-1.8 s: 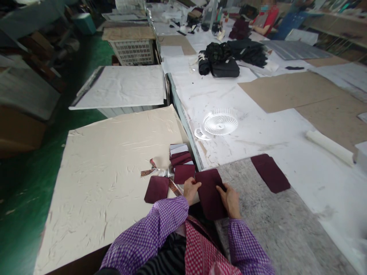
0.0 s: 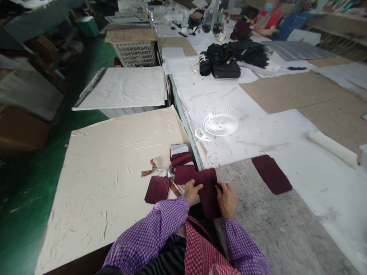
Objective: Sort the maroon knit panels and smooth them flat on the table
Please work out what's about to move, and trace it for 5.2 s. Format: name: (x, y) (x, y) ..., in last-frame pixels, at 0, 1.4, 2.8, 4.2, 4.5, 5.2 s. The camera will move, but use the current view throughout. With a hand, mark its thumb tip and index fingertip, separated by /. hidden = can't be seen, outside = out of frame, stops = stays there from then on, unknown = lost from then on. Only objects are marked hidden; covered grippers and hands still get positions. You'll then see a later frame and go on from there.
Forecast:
stack of large maroon knit panels: (209, 193) (215, 192) stops
left hand: (203, 185)/(202, 183) (207, 184)/(201, 187) (197, 176)/(196, 177) (202, 185)/(205, 185) (201, 183)/(202, 181) (207, 189)/(204, 196)
right hand: (217, 186)/(217, 185) (221, 183)/(227, 182) (218, 180)/(217, 173) (218, 180)/(215, 172) (220, 181)/(221, 179) (225, 187)/(227, 191)

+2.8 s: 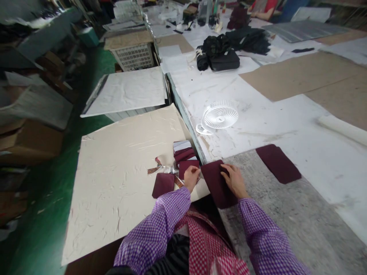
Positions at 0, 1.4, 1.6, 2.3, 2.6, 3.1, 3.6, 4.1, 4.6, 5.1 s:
left hand: (200, 169)/(199, 171) (205, 178)/(208, 178) (204, 176)/(205, 174) (211, 182)/(208, 188) (212, 182)/(208, 188) (210, 182)/(205, 183) (207, 175)/(204, 169) (207, 176)/(204, 170) (209, 183)/(208, 189) (209, 183)/(208, 188)
right hand: (221, 172)/(220, 165) (221, 172)/(218, 165) (224, 173)/(225, 171) (228, 178)/(231, 183) (228, 179)/(233, 186) (229, 177)/(231, 172) (221, 167)/(218, 162) (225, 173)/(225, 169) (230, 177)/(231, 183) (229, 178)/(231, 182)

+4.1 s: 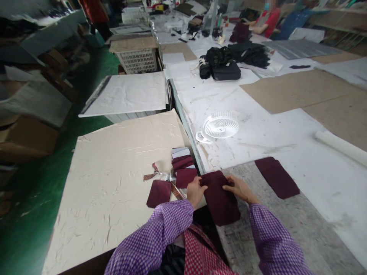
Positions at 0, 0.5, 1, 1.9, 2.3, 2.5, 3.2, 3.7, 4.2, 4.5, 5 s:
left hand: (205, 187)/(202, 181) (207, 195)/(206, 201) (207, 195)/(206, 201) (206, 188)/(207, 178) (206, 187)/(203, 181) (204, 187)/(198, 183) (204, 186)/(199, 185) (212, 174)/(212, 174) (214, 171)/(214, 173) stops
right hand: (224, 185)/(223, 181) (228, 190)/(230, 195) (228, 191)/(230, 195) (224, 183)/(223, 181) (225, 184)/(226, 177) (225, 183)/(226, 177) (224, 181)/(227, 178) (224, 181)/(222, 180) stops

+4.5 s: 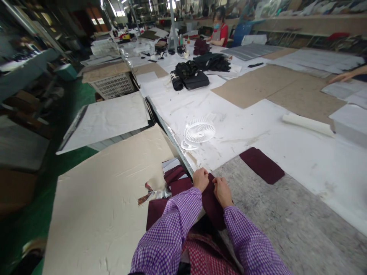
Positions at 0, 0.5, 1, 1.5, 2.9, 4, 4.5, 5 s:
left hand: (206, 175)/(207, 174) (206, 176)/(207, 176) (204, 174)/(205, 176) (204, 176)/(205, 176) (204, 219)/(211, 207) (206, 225)/(212, 212) (202, 216)/(206, 208) (202, 201)/(200, 196)
right hand: (216, 183)/(213, 182) (216, 183)/(213, 182) (217, 183)/(213, 182) (216, 183)/(213, 182) (215, 182)/(212, 178) (217, 212)/(212, 205) (212, 210)/(206, 203) (220, 191)/(218, 186)

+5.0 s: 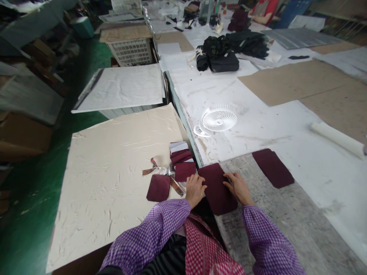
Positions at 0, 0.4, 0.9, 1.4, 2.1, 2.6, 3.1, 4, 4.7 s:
left hand: (206, 186)/(205, 181) (206, 185)/(206, 186) (206, 186)/(208, 187) (204, 188)/(203, 184) (206, 191)/(202, 188) (213, 199)/(219, 195) (214, 201)/(219, 197) (213, 202)/(219, 197) (214, 202)/(221, 195)
right hand: (225, 181)/(223, 176) (225, 182)/(222, 177) (226, 183)/(225, 178) (227, 186)/(229, 182) (230, 189)/(231, 186) (230, 188)/(231, 185) (220, 185)/(216, 180) (231, 191)/(233, 193) (231, 191)/(232, 192)

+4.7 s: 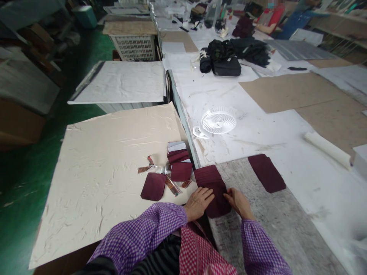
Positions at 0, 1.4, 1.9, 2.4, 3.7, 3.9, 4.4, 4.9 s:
left hand: (209, 203)/(216, 197) (209, 202)/(216, 197) (209, 202)/(216, 197) (209, 203)/(216, 197) (178, 177)/(181, 175) (160, 181)/(160, 177) (152, 184)/(146, 180) (155, 185)/(152, 183)
right hand: (226, 193)/(227, 195) (219, 185)/(219, 179) (220, 186)/(221, 182) (223, 184)/(222, 182) (209, 187)/(209, 180) (206, 189)/(208, 180) (205, 191)/(209, 180) (206, 193)/(214, 183)

